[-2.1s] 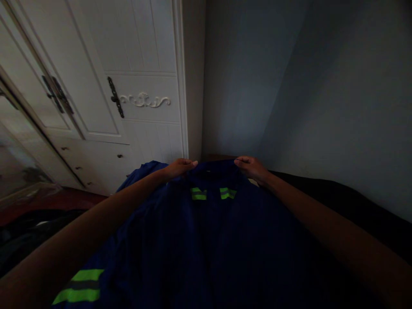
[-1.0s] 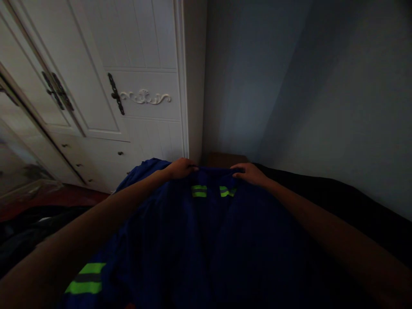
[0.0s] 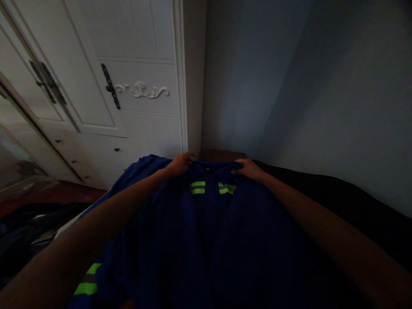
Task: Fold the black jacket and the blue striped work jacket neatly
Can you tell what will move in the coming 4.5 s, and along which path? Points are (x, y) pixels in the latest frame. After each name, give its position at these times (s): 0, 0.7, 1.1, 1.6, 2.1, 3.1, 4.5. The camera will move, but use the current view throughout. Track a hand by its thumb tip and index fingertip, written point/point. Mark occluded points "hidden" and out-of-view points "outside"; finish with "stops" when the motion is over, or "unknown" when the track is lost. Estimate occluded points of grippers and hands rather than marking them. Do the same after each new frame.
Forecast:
left hand: (190, 164)/(196, 157) (191, 165)/(196, 159) (190, 165)/(193, 161) (193, 164)/(194, 162) (186, 167)/(192, 162) (193, 168)/(190, 159) (193, 171)/(199, 159)
right hand: (231, 173)/(232, 169) (229, 170)/(231, 168) (230, 172)/(227, 166) (206, 167)/(201, 160) (204, 157)/(200, 158) (220, 169)/(218, 153) (226, 173)/(219, 164)

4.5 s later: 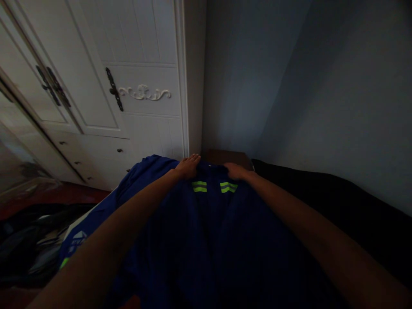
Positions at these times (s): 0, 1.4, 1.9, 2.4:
blue work jacket with green stripes: (211, 236) (210, 260) (214, 242) (215, 276)
left hand: (195, 170)/(201, 158) outside outside/(147, 308) outside
right hand: (227, 172)/(220, 163) outside/(304, 296) unknown

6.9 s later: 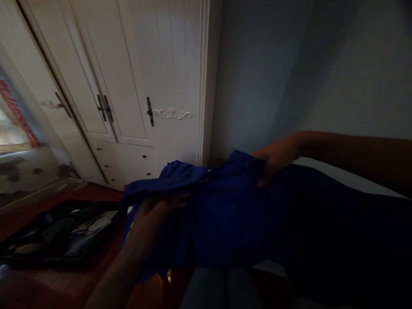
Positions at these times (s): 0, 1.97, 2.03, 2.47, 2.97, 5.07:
blue work jacket with green stripes: (222, 210) (221, 205) (219, 207) (224, 202) (222, 204) (230, 218)
right hand: (260, 189)/(247, 189) (279, 209)/(272, 196) (280, 225)/(273, 209) (258, 233)/(248, 237) (279, 234)/(283, 235) (284, 193)/(281, 201)

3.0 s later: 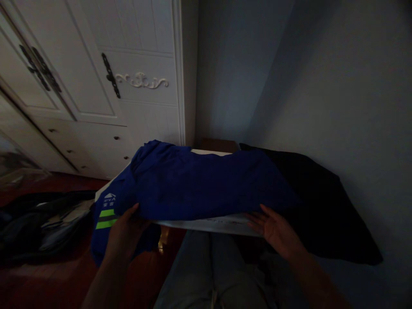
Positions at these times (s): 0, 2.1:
blue work jacket with green stripes: (205, 185) (212, 197)
right hand: (260, 207)/(263, 208) (267, 168)/(263, 176)

